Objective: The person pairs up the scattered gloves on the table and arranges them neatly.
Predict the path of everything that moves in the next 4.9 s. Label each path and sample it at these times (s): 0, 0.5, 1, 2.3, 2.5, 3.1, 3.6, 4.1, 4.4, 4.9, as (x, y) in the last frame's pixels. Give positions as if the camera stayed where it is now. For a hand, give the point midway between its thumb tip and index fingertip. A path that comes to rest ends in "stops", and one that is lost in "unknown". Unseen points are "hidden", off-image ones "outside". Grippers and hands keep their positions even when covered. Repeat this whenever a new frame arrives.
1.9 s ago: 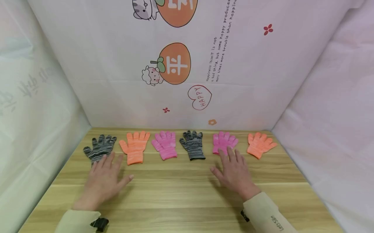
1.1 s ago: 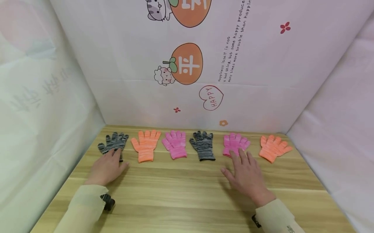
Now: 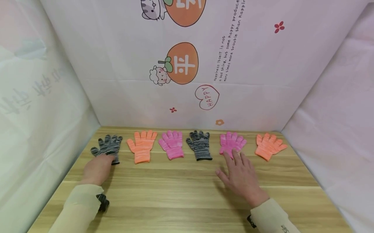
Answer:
black and gray knit glove: (109, 148) (106, 149) (104, 150) (113, 153) (117, 153) (129, 153) (142, 155) (158, 161) (165, 166) (169, 172)
left hand: (115, 162) (115, 162) (113, 161) (114, 158) (116, 157) (126, 158) (139, 161) (153, 166) (161, 170) (172, 179)
right hand: (225, 161) (221, 162) (219, 164) (215, 166) (214, 167) (212, 168) (209, 169) (206, 170) (204, 172) (201, 179)

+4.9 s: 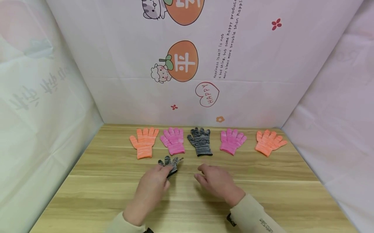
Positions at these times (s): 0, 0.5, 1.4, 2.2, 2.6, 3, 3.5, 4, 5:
black and gray knit glove: (170, 165) (175, 170) (181, 175) (187, 178) (188, 180) (189, 181) (190, 181) (192, 182) (195, 183)
left hand: (173, 173) (181, 180) (190, 190) (196, 197) (199, 201) (199, 199) (199, 200) (200, 203) (195, 202)
right hand: (201, 173) (197, 178) (197, 184) (202, 190) (204, 193) (204, 194) (205, 195) (207, 197) (210, 196)

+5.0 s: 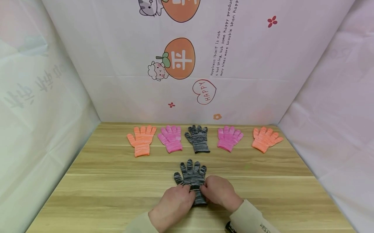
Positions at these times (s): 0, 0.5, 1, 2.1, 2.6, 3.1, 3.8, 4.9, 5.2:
left hand: (193, 199) (193, 199) (193, 198) (195, 199) (195, 201) (195, 203) (196, 205) stops
right hand: (208, 193) (209, 191) (204, 193) (204, 193) (205, 184) (209, 164) (208, 150) stops

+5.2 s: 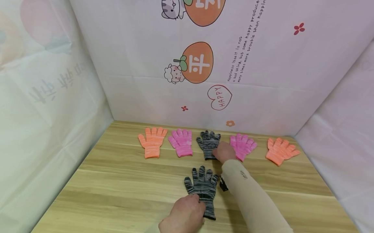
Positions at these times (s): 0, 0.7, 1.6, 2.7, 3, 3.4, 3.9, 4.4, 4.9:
black and gray knit glove: (203, 188) (204, 188) (206, 189) (209, 190) (210, 190) stops
black and gray knit glove: (209, 144) (211, 145) (211, 146) (213, 149) (213, 149) (213, 149) (212, 149) (211, 150) (209, 153)
left hand: (205, 217) (205, 217) (206, 217) (204, 214) (204, 212) (205, 211) (205, 207) stops
right hand: (220, 154) (218, 150) (219, 148) (219, 144) (219, 144) (218, 144) (218, 143) (216, 144) (215, 148)

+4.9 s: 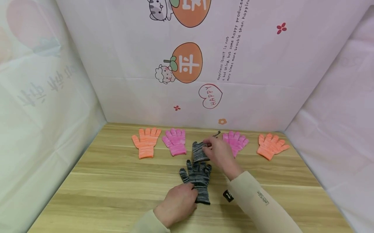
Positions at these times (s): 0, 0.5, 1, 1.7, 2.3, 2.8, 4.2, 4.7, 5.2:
black and gray knit glove: (198, 179) (199, 181) (200, 192) (200, 192) (200, 192) (200, 192) (200, 192) (200, 192) (190, 176)
black and gray knit glove: (201, 150) (199, 155) (197, 160) (194, 167) (195, 171) (197, 175) (199, 176) stops
left hand: (197, 201) (198, 199) (192, 179) (192, 161) (193, 171) (195, 178) (197, 185) (201, 195) (200, 202)
right hand: (207, 145) (204, 150) (203, 154) (200, 161) (202, 170) (204, 178) (206, 183) (206, 183) (206, 187)

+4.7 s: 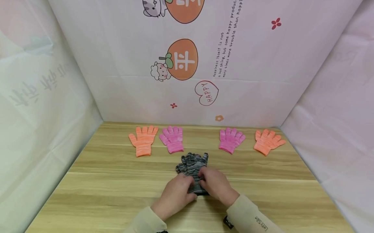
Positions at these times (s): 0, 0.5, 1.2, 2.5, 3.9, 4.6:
left hand: (198, 192) (197, 198) (194, 198) (186, 166) stops
right hand: (203, 180) (204, 184) (200, 190) (199, 193) stops

